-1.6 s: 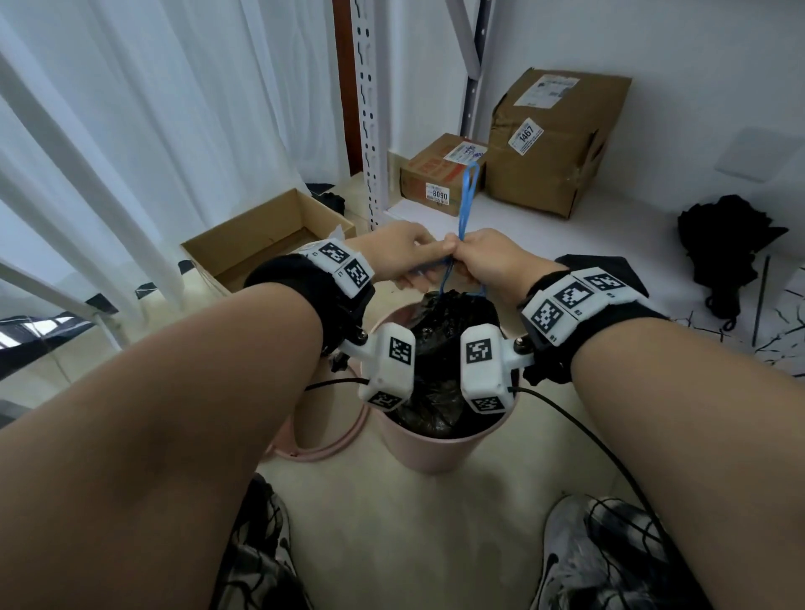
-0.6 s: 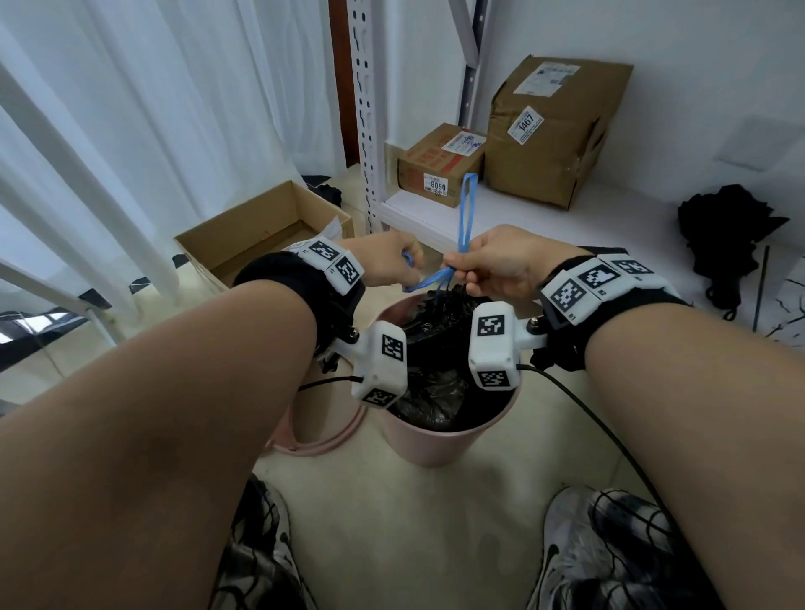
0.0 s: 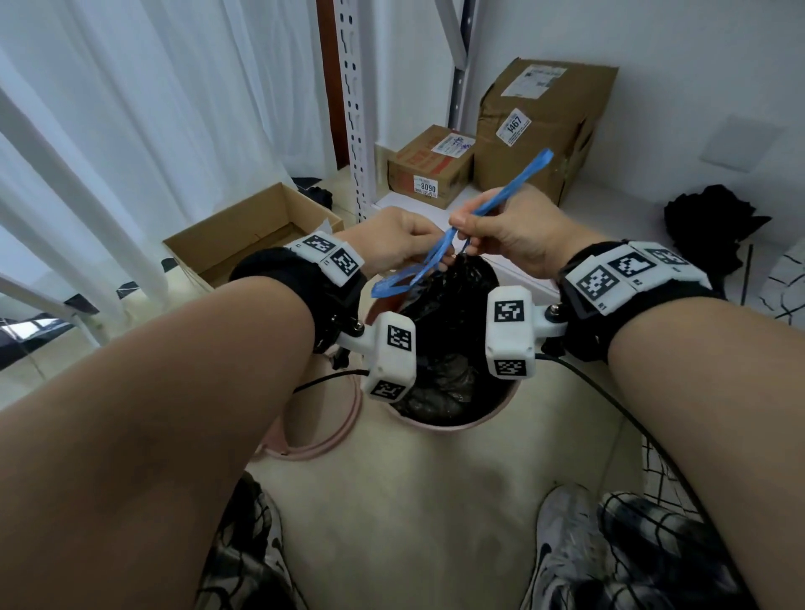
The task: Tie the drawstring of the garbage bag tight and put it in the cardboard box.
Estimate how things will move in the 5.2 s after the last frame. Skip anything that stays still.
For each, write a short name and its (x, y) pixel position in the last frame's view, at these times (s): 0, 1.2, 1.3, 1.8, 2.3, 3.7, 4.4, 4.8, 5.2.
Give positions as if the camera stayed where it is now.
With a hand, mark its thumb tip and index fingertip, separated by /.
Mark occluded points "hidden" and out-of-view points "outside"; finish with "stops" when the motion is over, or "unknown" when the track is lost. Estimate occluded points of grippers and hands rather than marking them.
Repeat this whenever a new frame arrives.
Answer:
full black garbage bag with blue drawstring: (448, 337) (406, 356) (404, 355) (413, 356) (405, 371) (441, 370) (433, 383) stops
left hand: (444, 241)/(448, 255) (399, 238)/(363, 256) (396, 226)/(366, 251) (343, 249)/(350, 256) (376, 338)/(373, 338) (390, 269)/(399, 288) (413, 394)/(414, 370) (415, 378)/(417, 370) (392, 324)/(366, 333)
right hand: (452, 224)/(455, 224) (406, 250)/(410, 254) (404, 253)/(405, 255) (430, 275)/(420, 285) (393, 375)/(393, 310) (456, 294)/(492, 312) (438, 405)/(429, 357) (456, 400)/(441, 363) (446, 298)/(475, 321)

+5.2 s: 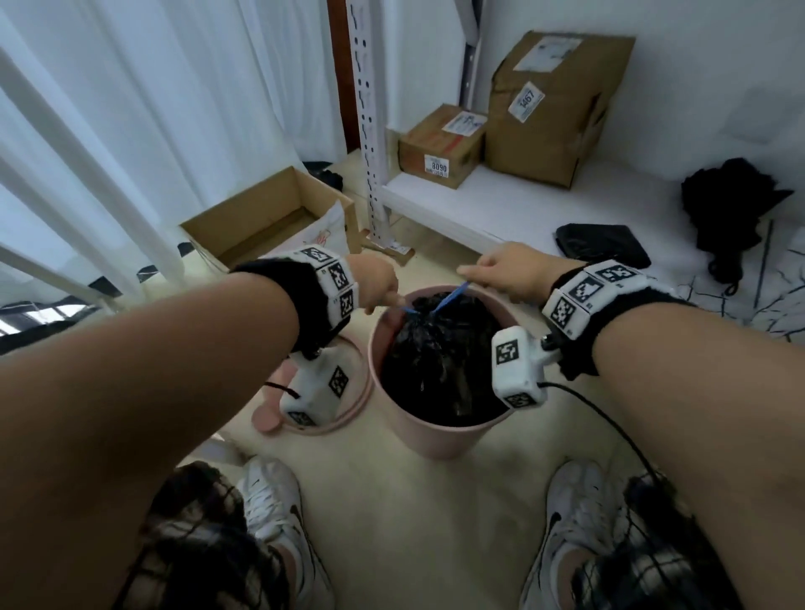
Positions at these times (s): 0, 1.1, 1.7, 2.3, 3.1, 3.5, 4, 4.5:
full black garbage bag with blue drawstring: (441, 355) (432, 335) (425, 337) (438, 332) (436, 334) (438, 333) (446, 335) (446, 336)
left hand: (405, 298)/(380, 307) (437, 220)/(436, 246) (403, 243)/(390, 264) (424, 277)/(426, 277) (430, 270)/(431, 265) (423, 270)/(417, 272) (435, 287)/(428, 273) (457, 298)/(443, 287)
right hand: (458, 272)/(487, 293) (431, 246)/(417, 255) (440, 244)/(425, 256) (428, 275)/(425, 266) (435, 261)/(437, 257) (442, 269)/(452, 272) (479, 282)/(487, 290) (464, 260)/(469, 271)

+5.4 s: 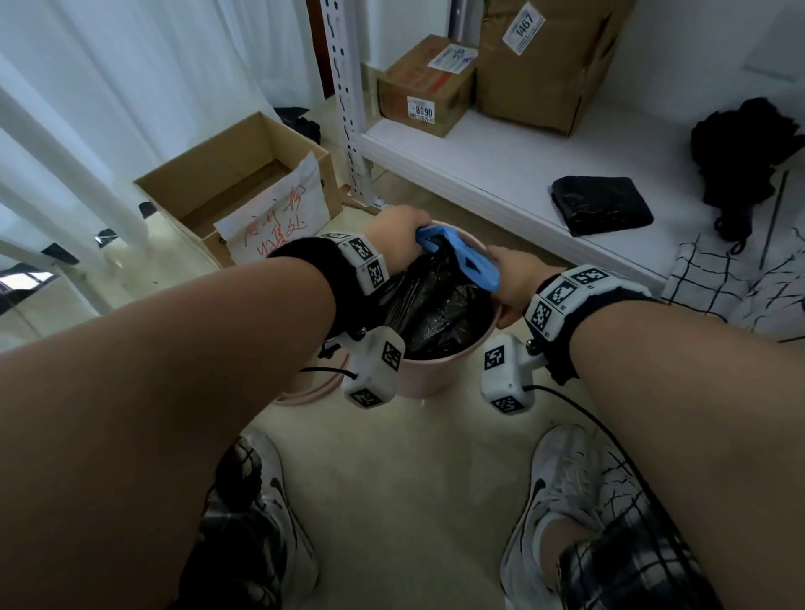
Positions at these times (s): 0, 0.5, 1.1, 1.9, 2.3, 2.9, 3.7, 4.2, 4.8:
full black garbage bag with blue drawstring: (434, 299) (432, 267) (426, 236) (427, 210) (385, 217) (246, 89) (229, 152) (257, 150) (263, 156)
left hand: (421, 240)/(420, 239) (396, 193)/(393, 179) (369, 130)/(374, 120) (413, 25)/(419, 14) (321, 94)/(317, 36) outside (192, 104)/(199, 98) (197, 86)/(200, 81) (218, 100)/(197, 89)
right hand: (486, 291)/(478, 273) (507, 276)/(488, 240) (497, 280)/(488, 249) (389, 106)/(417, 58) (341, 67)/(325, 72) outside (263, 144)/(261, 141) (264, 149)/(259, 120) (286, 123)/(284, 97)

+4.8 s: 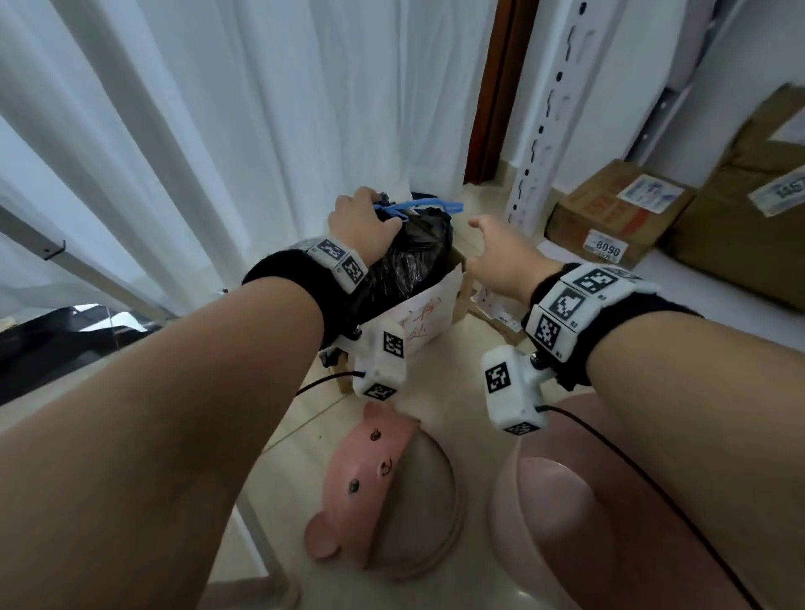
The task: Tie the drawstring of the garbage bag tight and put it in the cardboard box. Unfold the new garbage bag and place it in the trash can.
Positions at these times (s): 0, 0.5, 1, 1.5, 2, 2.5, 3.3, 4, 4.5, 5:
full black garbage bag with blue drawstring: (402, 254) (385, 239) stops
left hand: (399, 217)/(375, 198) (557, 324)/(527, 295) (771, 407)/(746, 380) outside/(789, 404) (776, 423)/(760, 409) outside/(804, 374) outside outside outside outside
right hand: (470, 257)/(469, 223) (730, 401)/(723, 336) outside outside outside outside outside outside unknown

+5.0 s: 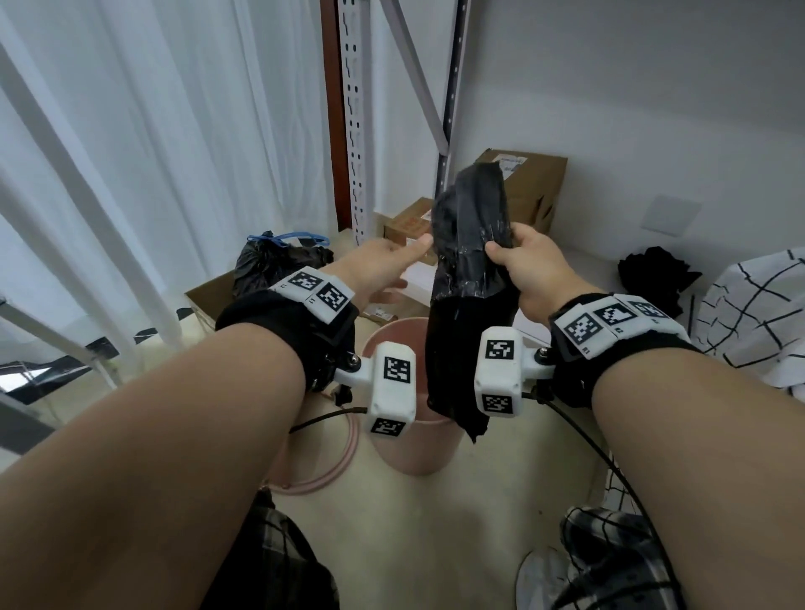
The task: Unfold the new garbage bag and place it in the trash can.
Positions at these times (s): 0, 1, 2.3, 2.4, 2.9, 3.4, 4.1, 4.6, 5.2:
new black garbage bag: (469, 283) (424, 293) (434, 237) (423, 243) (426, 242) (423, 241) (419, 279) (413, 284) (429, 285)
left hand: (431, 234)/(412, 254) (417, 241)/(424, 251) (367, 206)/(366, 232) (399, 200)/(360, 205) (424, 245)/(414, 240) (345, 191)/(354, 196) (361, 236)/(354, 211) (392, 237)/(360, 165) (374, 234)/(360, 187)
right hand: (484, 245)/(477, 230) (412, 258)/(424, 234) (493, 218)/(485, 226) (476, 205)/(467, 221) (451, 191)/(429, 201) (524, 225)/(515, 228) (492, 204)/(492, 222) (458, 224)/(454, 229) (511, 223)/(504, 227)

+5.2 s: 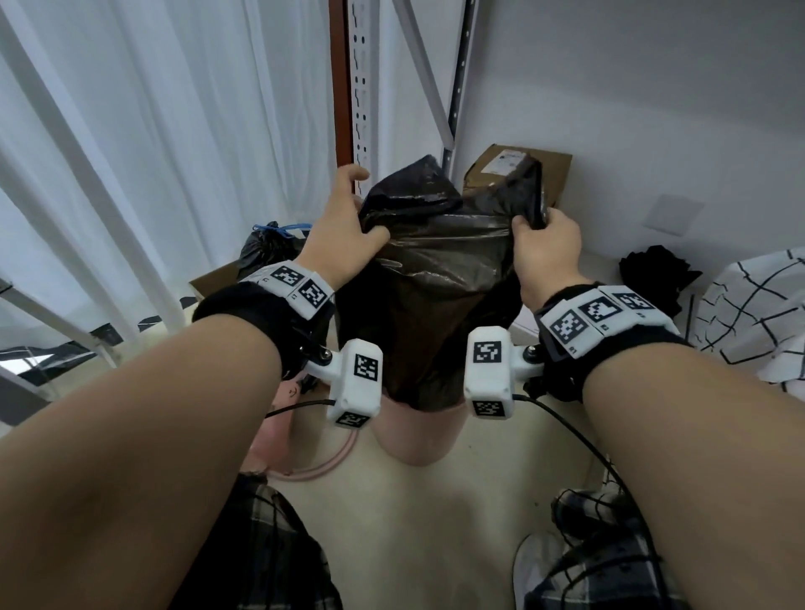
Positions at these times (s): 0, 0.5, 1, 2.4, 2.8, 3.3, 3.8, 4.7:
new black garbage bag: (434, 277) (432, 259) (428, 270) (413, 286) (406, 277) (411, 305) (412, 288) (432, 299)
left hand: (381, 226)/(369, 179) (336, 212)/(334, 229) (313, 234)/(305, 256) (313, 214)/(312, 236) (327, 196)/(311, 207) (337, 242)/(334, 239) (321, 237)/(333, 218) (441, 251)/(438, 200)
right hand: (516, 217)/(509, 221) (546, 228)/(552, 230) (576, 223)/(571, 229) (469, 251)/(479, 256) (452, 212)/(458, 225) (478, 272)/(480, 272) (472, 221)/(483, 221) (484, 229)/(490, 216)

